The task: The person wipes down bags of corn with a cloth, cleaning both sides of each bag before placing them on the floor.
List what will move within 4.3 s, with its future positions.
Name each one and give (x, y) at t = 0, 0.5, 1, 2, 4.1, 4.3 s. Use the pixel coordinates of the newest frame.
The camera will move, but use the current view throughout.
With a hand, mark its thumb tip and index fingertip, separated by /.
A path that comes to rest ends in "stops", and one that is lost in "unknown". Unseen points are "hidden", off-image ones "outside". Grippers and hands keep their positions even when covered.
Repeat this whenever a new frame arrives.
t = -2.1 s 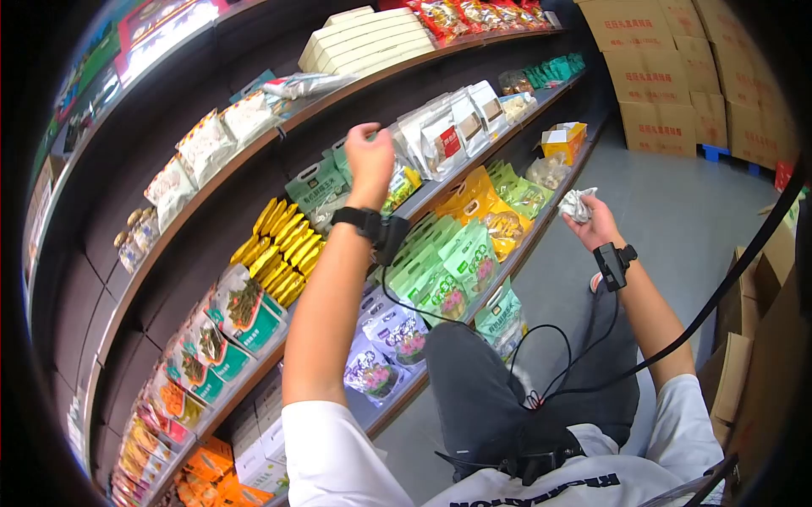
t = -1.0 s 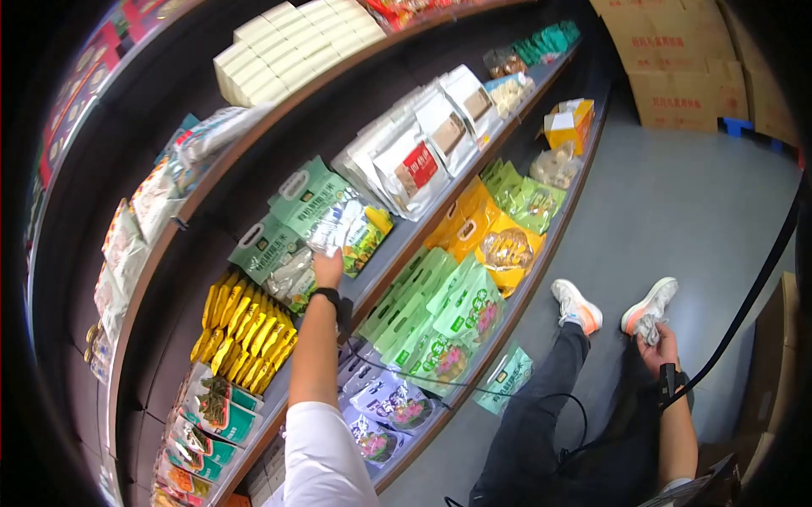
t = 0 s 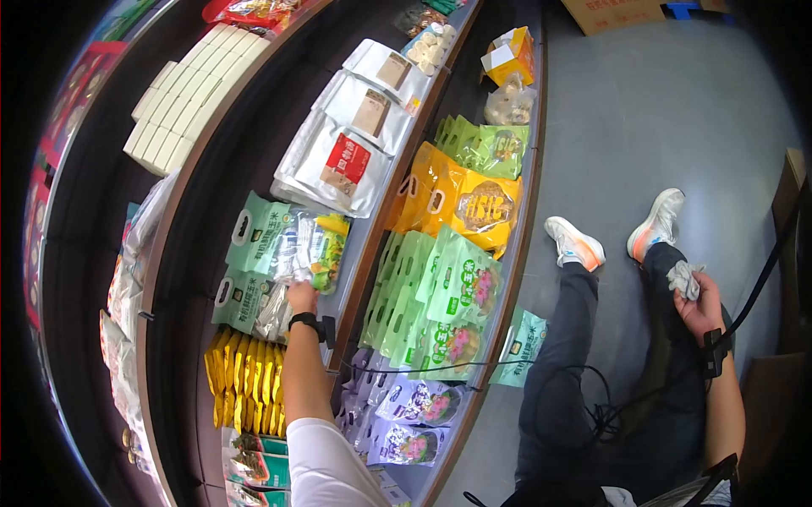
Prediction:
crumpled white cloth: (683, 280) (673, 289) (679, 288) (676, 287) (583, 238) (526, 240)
mint-green bag of corn: (291, 243) (275, 268) (288, 273) (288, 267) (275, 284) (274, 286)
left hand: (306, 279)/(308, 282) (307, 298)/(307, 302) (287, 292)/(291, 296) (289, 290)/(291, 295) (286, 321)/(286, 326) (285, 323)/(285, 329)
right hand: (695, 270)/(687, 265) (684, 280)/(676, 275) (689, 279)/(682, 275) (687, 279)/(678, 274) (586, 232)/(577, 229) (536, 231)/(524, 229)

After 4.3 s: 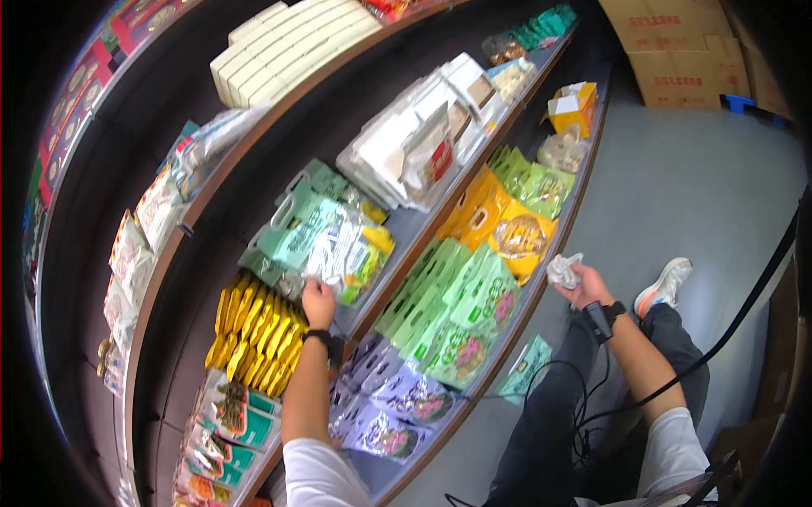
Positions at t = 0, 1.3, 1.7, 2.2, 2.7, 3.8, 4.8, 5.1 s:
crumpled white cloth: (563, 270) (661, 329) (571, 334) (508, 281) (530, 277) (529, 301) (544, 292) (553, 293)
mint-green bag of corn: (331, 245) (312, 271) (290, 304) (312, 255) (325, 241) (334, 249) (328, 245) (328, 233)
left hand: (323, 283)/(321, 289) (307, 316)/(308, 317) (272, 340)/(266, 332) (273, 280)/(263, 282) (276, 235)/(277, 241) (298, 228)/(279, 225) (278, 250)/(279, 251) (271, 222)/(274, 219)
right hand: (574, 265)/(564, 261) (673, 322)/(664, 313) (580, 325)/(569, 319) (515, 273)/(504, 272) (538, 266)/(526, 268) (536, 291)/(526, 291) (551, 281)/(541, 283) (560, 282)/(550, 284)

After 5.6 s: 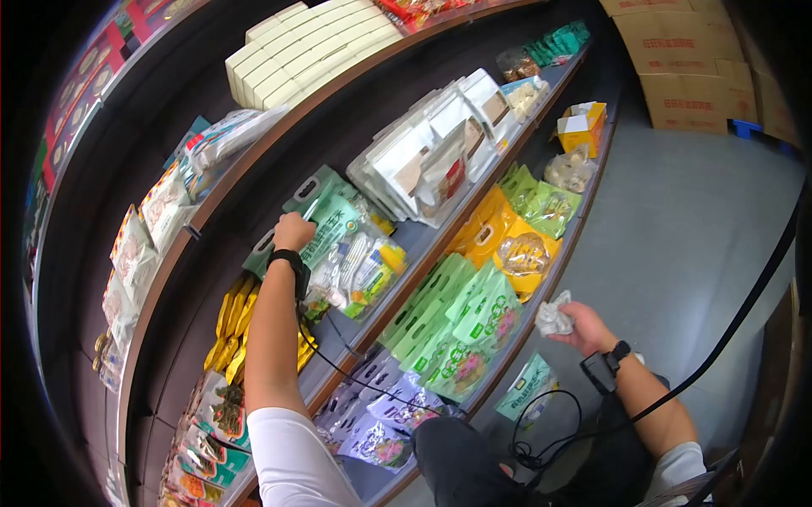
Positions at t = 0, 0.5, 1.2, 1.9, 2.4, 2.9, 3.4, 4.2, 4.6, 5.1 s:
crumpled white cloth: (553, 317) (540, 318) hidden hidden (435, 445) (415, 455) (414, 379) (378, 467) (378, 496) (381, 435)
mint-green bag of corn: (346, 253) (345, 248) (378, 337) (395, 480) (395, 448) (383, 463) hidden hidden hidden hidden
left hand: (309, 227)/(302, 225) (310, 190)/(294, 196) (300, 262)/(285, 277) (310, 462)/(313, 469) (361, 478)/(361, 465) (355, 492)/(359, 476) unknown
right hand: (561, 306)/(551, 305) (547, 308)/(540, 307) (473, 373)/(458, 373) (448, 443)/(430, 455) (417, 446)/(410, 440) (397, 463)/(398, 455) (410, 384)/(414, 376) (391, 474)/(384, 463) (402, 498)/(391, 488) (393, 446)/(387, 438)

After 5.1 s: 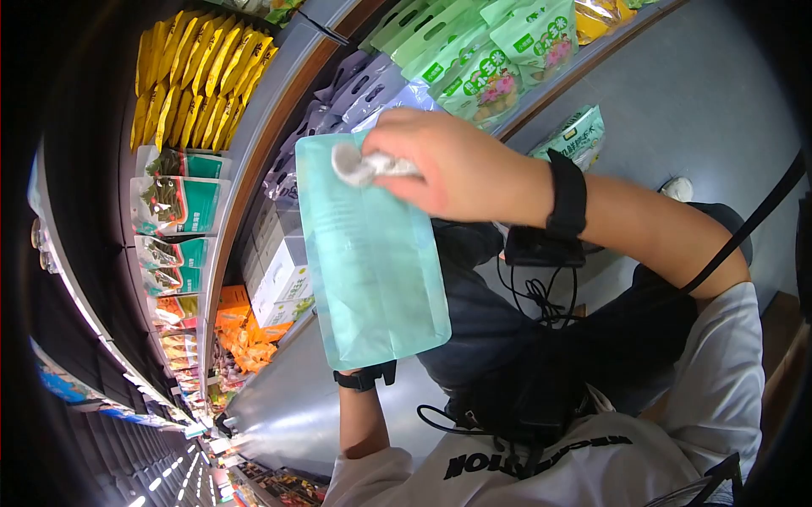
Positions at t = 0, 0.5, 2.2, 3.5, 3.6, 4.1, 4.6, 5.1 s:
crumpled white cloth: (365, 165) (334, 270) (337, 333) hidden hidden hidden (547, 265) (734, 138)
mint-green bag of corn: hidden hidden (383, 237) (402, 241) (397, 238) (402, 229) (494, 224) (582, 190)
right hand: (388, 190)/(377, 171) (383, 266)/(362, 247) (395, 338)/(370, 331) (502, 164)/(462, 179) (503, 170)/(466, 185) (519, 175)/(502, 184) (530, 274)/(535, 258) (748, 119)/(727, 118)

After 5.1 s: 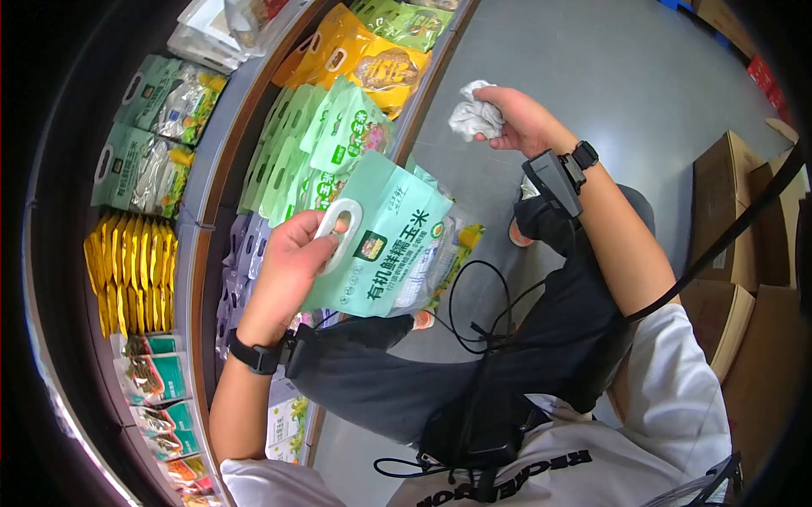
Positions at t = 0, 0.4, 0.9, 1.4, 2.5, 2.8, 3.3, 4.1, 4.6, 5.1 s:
crumpled white cloth: (476, 115) (497, 93) (544, 102) (531, 113) (330, 91) (342, 104) (414, 98) (365, 138) (252, 215) hidden
mint-green bag of corn: (391, 245) (443, 221) (449, 209) (451, 205) stops
mint-green bag of corn: (143, 172) (143, 172) (143, 172) (143, 172) (143, 172) (143, 172) (148, 170) (157, 170) (144, 198) (113, 251)
left hand: (342, 236)/(353, 228) (417, 196)/(424, 193) (436, 185)/(434, 185) (430, 188)/(427, 182) (110, 222)/(101, 221) (85, 191)/(74, 186) (115, 161)/(107, 154) (139, 158)/(136, 174) (148, 201)/(150, 215) (97, 264)/(105, 274)
right hand: (474, 91)/(464, 106) (494, 79)/(494, 92) (537, 89)/(542, 105) (523, 105)/(531, 114) (330, 82)/(323, 79) (341, 94)/(335, 96) (415, 90)/(412, 91) (366, 127)/(356, 131) (253, 189)/(240, 204) (161, 221)/(161, 219)

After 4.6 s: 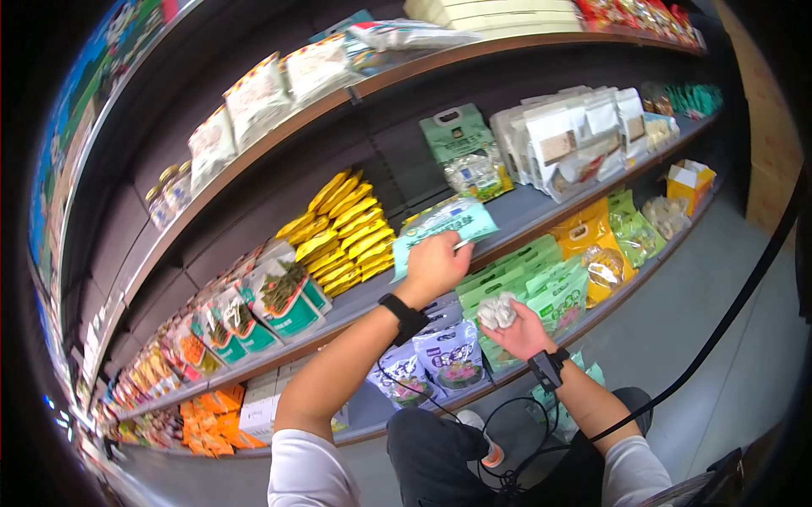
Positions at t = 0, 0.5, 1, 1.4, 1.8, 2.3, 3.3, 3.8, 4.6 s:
crumpled white cloth: (497, 312) hidden hidden hidden (528, 368) (512, 365) (500, 336) (514, 354) (506, 351)
mint-green bag of corn: (444, 228) (416, 237) (435, 331) (424, 390) (431, 401) (434, 405) (448, 404) stops
left hand: (470, 247)/(457, 252) (434, 248)/(423, 254) (393, 386)/(386, 387) (345, 364)/(342, 387) (344, 375)/(343, 390) (353, 401)/(355, 410) (438, 399)/(426, 370) (465, 402)/(447, 376) (468, 400)/(445, 372)
right hand: (513, 300)/(495, 298) (433, 250)/(427, 246) (466, 320)/(450, 315) (509, 372)/(487, 372) (521, 368)/(499, 373) (506, 367)/(486, 374) (498, 352)/(494, 347) (520, 369)/(523, 355) (512, 358)/(506, 349)

